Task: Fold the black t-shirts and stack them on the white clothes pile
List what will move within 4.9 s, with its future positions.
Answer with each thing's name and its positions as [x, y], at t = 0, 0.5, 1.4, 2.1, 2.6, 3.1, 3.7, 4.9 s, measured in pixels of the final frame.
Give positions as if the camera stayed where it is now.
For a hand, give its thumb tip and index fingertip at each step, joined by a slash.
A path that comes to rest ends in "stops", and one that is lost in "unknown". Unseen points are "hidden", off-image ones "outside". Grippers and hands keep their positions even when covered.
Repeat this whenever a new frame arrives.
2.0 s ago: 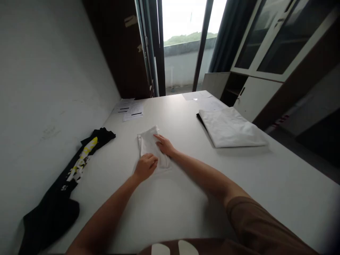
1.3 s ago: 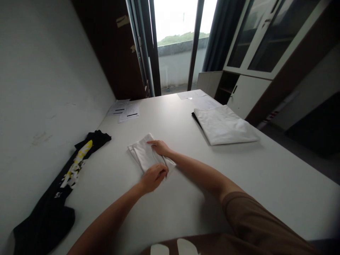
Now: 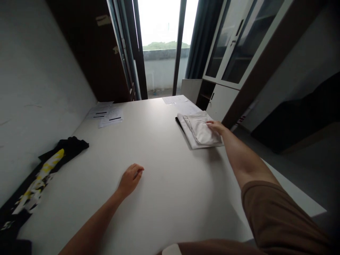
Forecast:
black t-shirt with yellow and white print: [32, 193] [32, 193] [21, 197] [136, 171] [136, 170] [128, 175] [127, 175] [119, 139]
left hand: [140, 171]/[143, 172] [139, 171]/[142, 171] [50, 179]/[47, 178] [127, 154]/[127, 152] [128, 150]/[128, 150] unknown
right hand: [206, 124]/[206, 123] [203, 126]/[204, 124] [165, 143]/[162, 141] [146, 144]/[147, 147] [140, 152]/[140, 152] [142, 142]/[141, 142] [132, 158]/[132, 149] unknown

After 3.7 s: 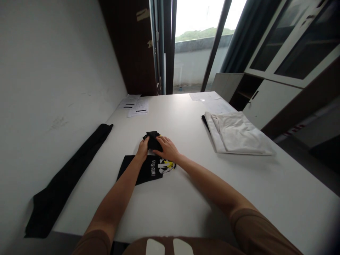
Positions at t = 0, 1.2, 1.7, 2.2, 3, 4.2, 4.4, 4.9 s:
black t-shirt with yellow and white print: [153, 161] [149, 129] [152, 155] [155, 179] [161, 167] [159, 169] stops
left hand: [149, 136]/[152, 138] [90, 100]/[94, 101] unknown

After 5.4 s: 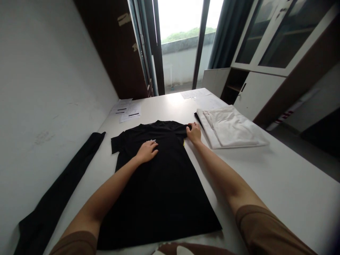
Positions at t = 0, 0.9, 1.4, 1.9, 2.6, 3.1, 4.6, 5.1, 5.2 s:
black t-shirt with yellow and white print: [157, 174] [158, 165] [156, 163] [153, 165] [156, 168] [156, 168] [158, 168] [160, 167] [160, 167]
left hand: [157, 151]/[157, 144] [159, 132]/[156, 127] [199, 195]/[207, 187] [195, 202]/[201, 205] [205, 214]/[212, 199] [193, 187]/[193, 169] [140, 148]/[135, 143] [157, 142]/[154, 136] [152, 139]/[148, 134]
right hand: [188, 127]/[189, 125] [190, 126]/[187, 124] [186, 126]/[185, 123] [186, 125]/[184, 121] [189, 127]/[187, 125] [188, 127]/[187, 125] [168, 141]/[168, 134] stops

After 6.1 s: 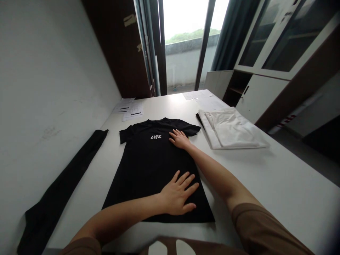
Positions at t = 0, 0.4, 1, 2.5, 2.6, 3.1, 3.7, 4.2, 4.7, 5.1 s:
black t-shirt with yellow and white print: [158, 165] [159, 165] [158, 166] [147, 170] [146, 170] [145, 171] [148, 170] stops
left hand: [198, 208]/[200, 185] [188, 186]/[189, 170] [195, 205]/[199, 185] [158, 202]/[163, 202] [157, 202]/[161, 203] [164, 207]/[162, 201] [164, 195]/[164, 195] [167, 199]/[166, 196] stops

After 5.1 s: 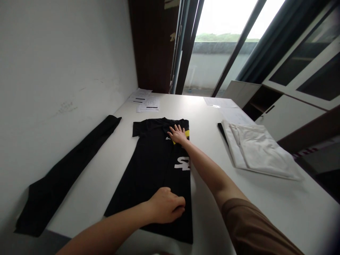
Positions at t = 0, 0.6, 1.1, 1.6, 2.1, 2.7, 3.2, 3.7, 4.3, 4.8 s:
black t-shirt with yellow and white print: [161, 170] [163, 166] [162, 167] [160, 167] [160, 168] [163, 171] [167, 169] [167, 170] [170, 170] [171, 168]
left hand: [183, 211]/[182, 209] [164, 177]/[166, 166] [168, 183]/[170, 167] [156, 180]/[157, 163] [158, 180]/[158, 163] [141, 159]/[139, 154] [151, 164]/[147, 166] [151, 174]/[150, 174] [160, 183]/[163, 177] [160, 183]/[159, 184]
right hand: [168, 132]/[171, 126] [168, 130]/[170, 125] [162, 132]/[165, 126] [138, 136]/[139, 129] [141, 125]/[143, 127] [169, 127]/[170, 128] [158, 128]/[156, 127] [175, 120]/[173, 113] [184, 128]/[182, 126] [178, 129]/[176, 129]

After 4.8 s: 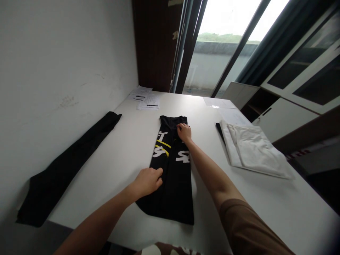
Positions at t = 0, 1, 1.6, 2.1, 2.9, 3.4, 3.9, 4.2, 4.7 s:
black t-shirt with yellow and white print: [171, 164] [176, 167] [177, 167] [178, 170] [176, 166] stops
left hand: [159, 178]/[158, 179] [177, 204]/[181, 201] [180, 197]/[185, 185] unknown
right hand: [179, 128]/[176, 127] [164, 119]/[168, 118] [165, 115]/[166, 118] [167, 115]/[167, 115] [170, 118]/[167, 117] [175, 136]/[172, 132] [178, 135]/[179, 129] [179, 142]/[176, 137] [177, 142]/[176, 135]

